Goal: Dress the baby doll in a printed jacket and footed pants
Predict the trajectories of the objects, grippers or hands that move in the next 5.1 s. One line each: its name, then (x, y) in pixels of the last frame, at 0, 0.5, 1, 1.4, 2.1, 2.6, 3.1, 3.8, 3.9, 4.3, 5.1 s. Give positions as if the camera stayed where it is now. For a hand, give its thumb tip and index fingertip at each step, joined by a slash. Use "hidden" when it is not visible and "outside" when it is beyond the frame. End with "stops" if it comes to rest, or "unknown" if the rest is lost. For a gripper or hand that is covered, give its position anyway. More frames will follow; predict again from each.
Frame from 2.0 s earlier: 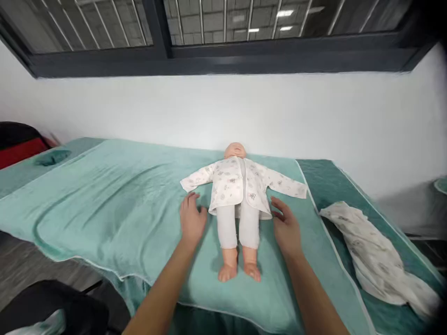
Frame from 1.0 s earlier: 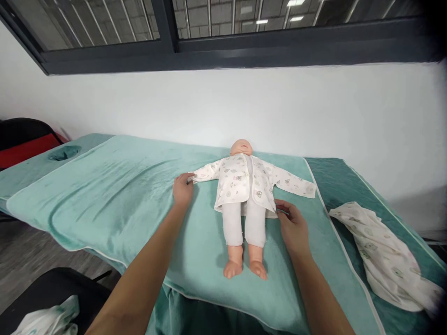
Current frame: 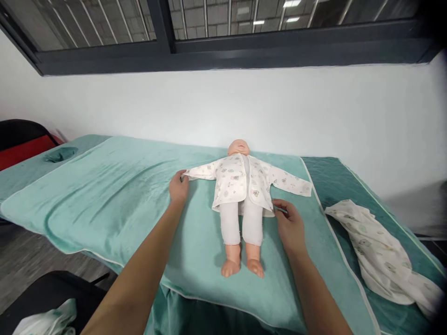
white printed baby jacket: (243, 181) (243, 181) (245, 180) (246, 181) (245, 180) (245, 180) (245, 179) (249, 181) (252, 187) (333, 278) (333, 278)
white printed baby pants: (381, 255) (381, 255) (381, 255) (381, 255) (381, 255) (381, 255) (381, 255) (381, 255) (381, 255) (384, 259) (265, 229)
left hand: (185, 176)/(186, 171) (182, 176)/(183, 168) (184, 174)/(184, 169) (183, 176)/(184, 172) (214, 205)/(212, 189) (218, 207)/(217, 191) (217, 201)/(219, 189) (207, 188)/(204, 184) (205, 190)/(200, 183) (205, 201)/(202, 193) (247, 194)/(246, 165)
right hand: (277, 210)/(273, 202) (300, 188)/(303, 183) (315, 177)/(315, 172) (307, 182)/(309, 177) (266, 212)/(269, 201) (279, 212)/(279, 200) (265, 202)/(262, 196) (299, 202)/(297, 200) (299, 212)/(303, 204) (358, 226)/(366, 217) (265, 193)/(257, 150)

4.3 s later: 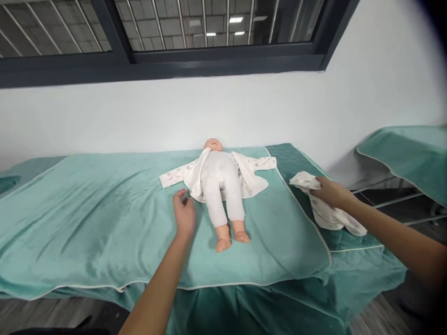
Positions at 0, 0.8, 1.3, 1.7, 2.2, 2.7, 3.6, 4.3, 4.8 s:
white printed baby pants: (327, 207) (228, 173) (227, 182) (226, 188) (214, 196) (212, 212) (225, 206) (221, 205) (227, 219)
left hand: (191, 199)/(187, 192) (221, 172)/(216, 151) (226, 157)/(221, 136) (224, 176)/(212, 177) (219, 148)/(221, 156) (225, 161)/(230, 157) (228, 176)/(234, 168) (215, 159)/(229, 160) (241, 190)/(239, 185)
right hand: (310, 190)/(313, 182) (232, 166)/(223, 139) (227, 147)/(222, 144) (239, 151)/(239, 154) (226, 141)/(246, 141) (224, 169)/(225, 173) unknown

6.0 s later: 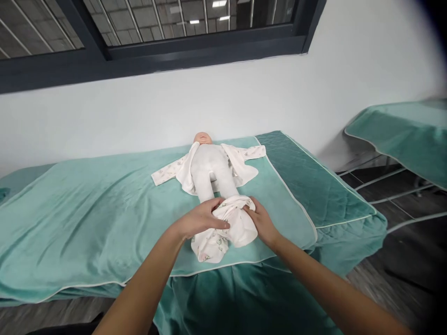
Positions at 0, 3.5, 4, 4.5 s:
white printed baby pants: (225, 229) (216, 208) stops

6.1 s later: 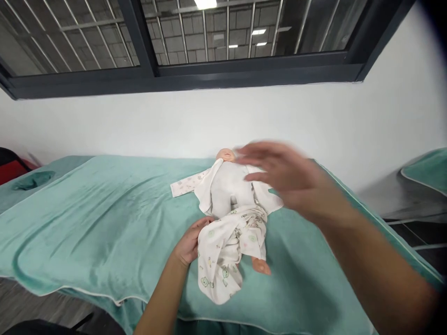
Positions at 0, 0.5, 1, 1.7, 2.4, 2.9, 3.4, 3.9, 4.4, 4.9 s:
white printed baby pants: (229, 249) (229, 248) (229, 248) (235, 262) (232, 248) (240, 246) (237, 239) (239, 237) (237, 247) (234, 256)
left hand: (213, 227)/(215, 224) (212, 226)/(214, 221) (217, 231)/(218, 220) (237, 242)/(233, 245) (230, 222)/(231, 220) (235, 237)/(236, 228) (225, 211)/(227, 211) (227, 216)/(228, 210) (227, 258)/(230, 255) (213, 287)/(212, 280)

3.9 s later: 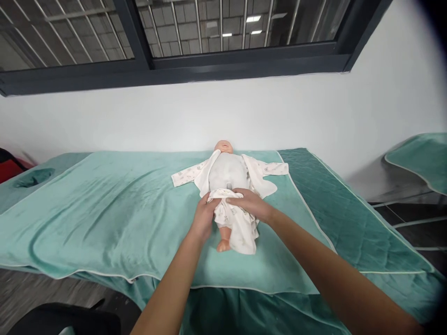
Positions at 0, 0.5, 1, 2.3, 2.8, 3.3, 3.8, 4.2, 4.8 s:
white printed baby pants: (236, 221) (236, 232) (233, 243) (237, 249) (236, 236) (226, 223) (226, 216) (227, 207) (227, 211)
left hand: (224, 198)/(225, 194) (225, 230)/(228, 230) (215, 256)/(214, 252) (219, 250)/(219, 245) (216, 223)/(218, 222) (212, 199)/(215, 197) (213, 191)/(214, 188) (210, 186)/(211, 183) (210, 194)/(206, 187)
right hand: (227, 202)/(227, 200) (230, 208)/(229, 208) (231, 219)/(227, 214) (229, 234)/(233, 226) (228, 215)/(228, 217) (227, 205)/(232, 209) (232, 200)/(236, 199) (235, 184)/(234, 182) (229, 210)/(234, 201)

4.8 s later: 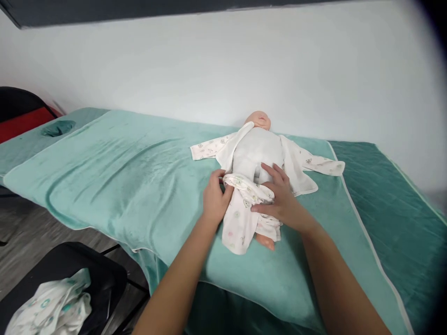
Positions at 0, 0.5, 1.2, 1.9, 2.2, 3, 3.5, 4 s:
left hand: (229, 182)/(224, 172) (230, 193)/(230, 197) (227, 180)/(227, 184) (225, 157)/(221, 155) (225, 158)/(222, 153) (217, 161)/(215, 155) (208, 177)/(208, 174) (211, 174)/(213, 168)
right hand: (250, 208)/(258, 197) (254, 196)/(258, 199) (256, 189)/(257, 189) (279, 189)/(277, 190) (278, 188)/(275, 191) (281, 184)/(282, 194) (287, 183)/(286, 196) (299, 171)/(292, 177)

